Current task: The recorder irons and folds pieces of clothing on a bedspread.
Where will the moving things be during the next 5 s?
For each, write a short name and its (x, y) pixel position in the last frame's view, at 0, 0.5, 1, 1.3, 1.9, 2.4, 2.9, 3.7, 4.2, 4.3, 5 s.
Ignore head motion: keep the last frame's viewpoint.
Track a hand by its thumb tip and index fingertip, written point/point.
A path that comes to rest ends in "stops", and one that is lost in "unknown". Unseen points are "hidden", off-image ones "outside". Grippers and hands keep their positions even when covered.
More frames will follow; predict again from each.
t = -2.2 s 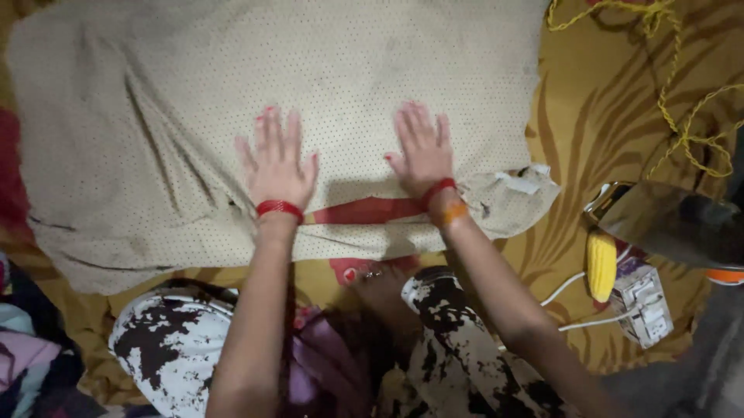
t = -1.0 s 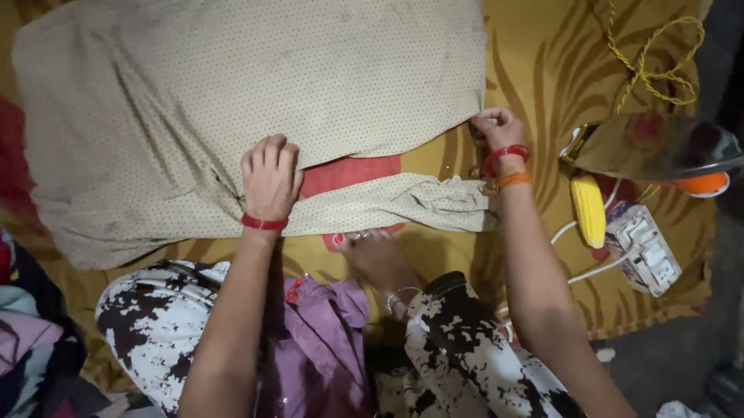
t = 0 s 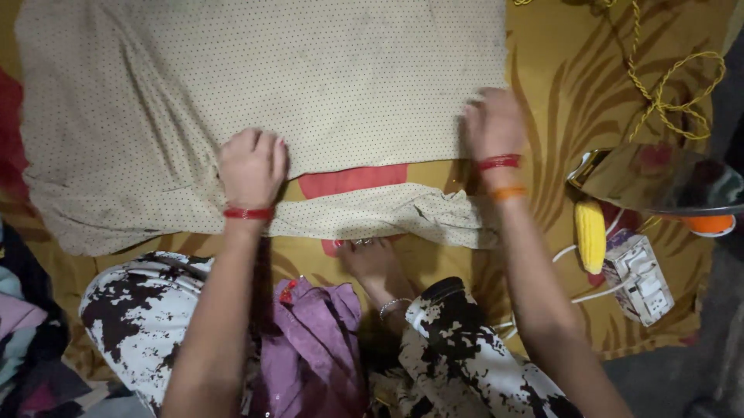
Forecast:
beige dotted shirt: (267, 104) (271, 106) (256, 103) (261, 94) (266, 85) (276, 86) (271, 87) (267, 96) (272, 98) (275, 97) (280, 91)
left hand: (283, 142)/(275, 142) (289, 135)/(264, 98) (314, 109)/(298, 65) (287, 82)/(269, 33) (249, 44)/outside (251, 43)/outside (250, 44)/outside outside unknown
right hand: (467, 112)/(478, 95) (415, 137)/(435, 96) (348, 110)/(353, 62) (337, 91)/(340, 41) (422, 35)/outside (340, 46)/outside (446, 2)/outside (287, 49)/outside (290, 50)/outside (293, 45)/outside (438, 23)/outside

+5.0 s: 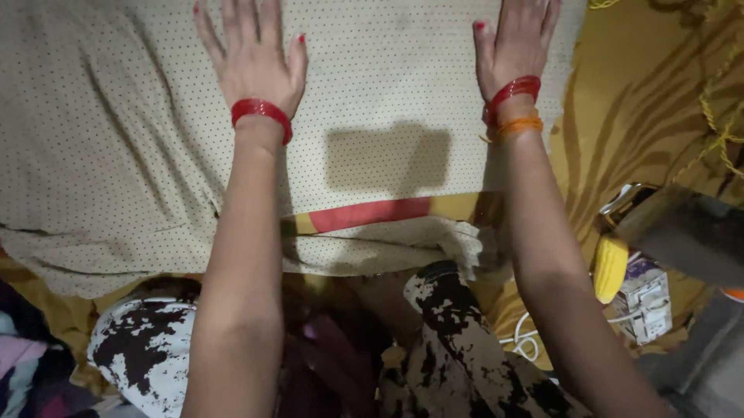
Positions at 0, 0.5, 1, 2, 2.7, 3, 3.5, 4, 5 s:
beige dotted shirt: (285, 93) (282, 94) (276, 105) (289, 109) stops
orange and white electric iron: (681, 238) (681, 238) (681, 238) (681, 238) (713, 234) (650, 167) (523, 133) (518, 141) (490, 141)
yellow corn-shaped brush: (610, 268) (610, 268) (610, 268) (610, 268) (610, 268) (610, 268) (610, 268) (558, 245) (588, 344)
left hand: (299, 41)/outside (296, 88)/(263, 33) (318, 150)/(286, 101) (341, 158)/(318, 113) (424, 182)/(417, 133) (418, 179)/(414, 129) (439, 180)/(434, 157) (527, 129)/(518, 118) (486, 120)/(481, 119)
right hand: (474, 23)/outside (505, 51)/(542, 9) (465, 119)/(500, 77) (539, 193)/(562, 174) (726, 241)/(713, 218) (690, 176)/(688, 174) (532, 124)/(552, 111) (542, 240)/(565, 222) (668, 272)/(690, 268)

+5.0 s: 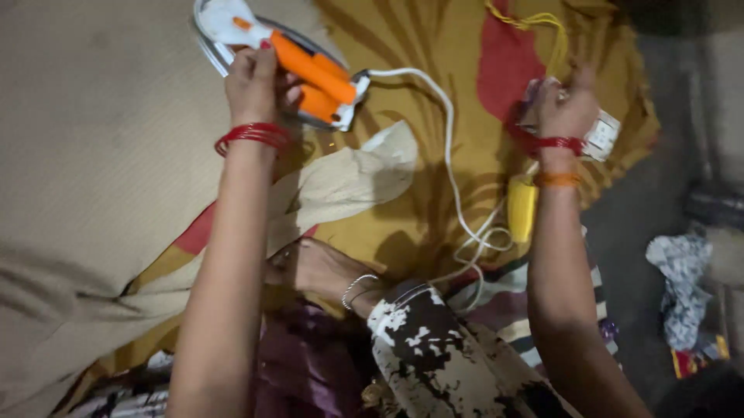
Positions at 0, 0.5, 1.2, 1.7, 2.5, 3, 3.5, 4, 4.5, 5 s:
beige dotted shirt: (134, 151) (134, 151) (134, 151) (134, 151) (134, 151) (106, 156) (91, 152) (98, 150) (115, 149) (114, 146)
orange and white electric iron: (285, 67) (275, 43) outside outside outside stops
left hand: (255, 50)/(259, 50) (155, 139)/(96, 103) (160, 148)/(103, 110) (160, 149)/(102, 109) (154, 156)/(93, 118) (143, 163)/(87, 126) (40, 230)/outside (19, 239)/outside outside outside
right hand: (538, 85)/(557, 68) (279, 25)/outside outside outside (216, 116)/(208, 90) (166, 152)/(129, 93) (224, 109)/(210, 42) (52, 189)/(8, 135) (54, 282)/outside (52, 278)/outside

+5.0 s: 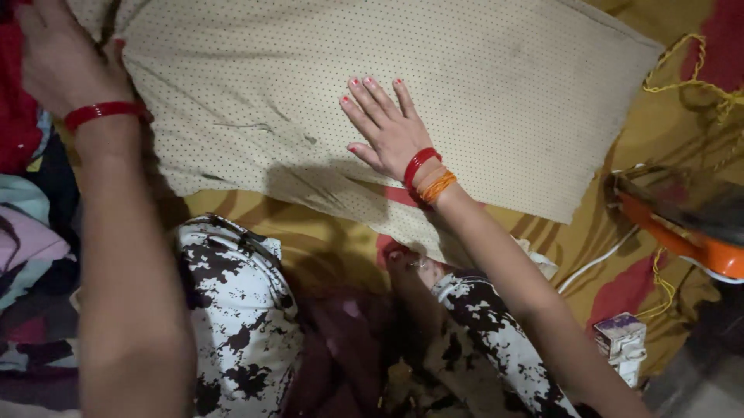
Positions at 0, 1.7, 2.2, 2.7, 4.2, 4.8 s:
beige dotted shirt: (366, 93) (418, 86) (396, 94) (430, 80) (415, 88) (442, 95)
left hand: (109, 45)/outside (373, 23)/outside outside outside (400, 119)/(388, 73) (396, 120)/(387, 76)

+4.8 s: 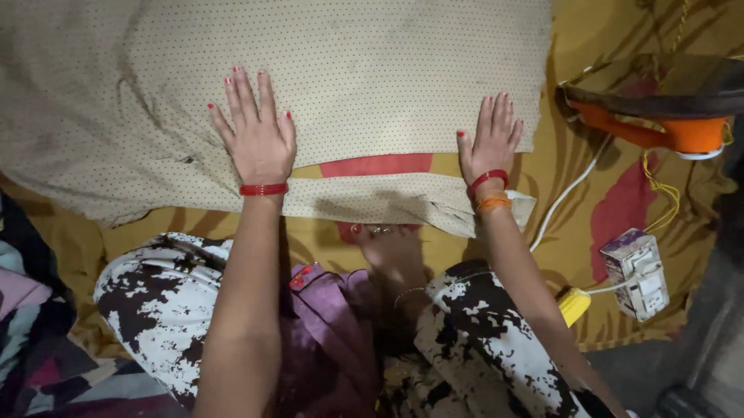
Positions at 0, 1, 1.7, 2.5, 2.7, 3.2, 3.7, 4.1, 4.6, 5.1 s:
orange and white electric iron: (653, 104) (653, 104) (653, 104) (653, 104) (653, 104) (653, 104) (684, 117) (636, 55) (447, 61) (412, 73)
left hand: (287, 114)/(260, 71) (287, 116)/(262, 72) (285, 117)/(260, 74) (286, 117)/(261, 74) (285, 117)/(261, 74) (348, 101)/(321, 60) (388, 108)/(376, 62) (386, 108)/(372, 60) (375, 106)/(350, 60) (293, 106)/(259, 61)
right hand: (459, 131)/(490, 96) (485, 104)/(516, 71) (500, 117)/(531, 91) (465, 129)/(492, 93) (468, 128)/(500, 95) (530, 145)/(550, 124) (648, 137)/(662, 128) (661, 66)/(675, 57) (418, 82)/(439, 62) (395, 105)/(420, 78)

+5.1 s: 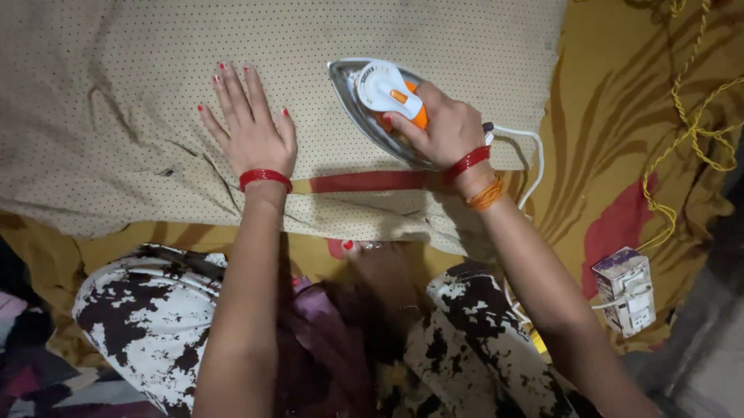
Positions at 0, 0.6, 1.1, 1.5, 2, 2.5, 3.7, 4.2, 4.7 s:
orange and white electric iron: (395, 109) (360, 63) (304, 98) (316, 105) (332, 115) (363, 48) (474, 85) (512, 96) (524, 86)
left hand: (282, 114)/(246, 67) (286, 115)/(250, 70) (284, 115)/(248, 70) (288, 116)/(255, 70) (289, 112)/(253, 68) (288, 116)/(254, 70) (364, 118)/(351, 69) stops
right hand: (387, 119)/(413, 91) (366, 24)/(400, 10) (336, 89)/(370, 66) unknown

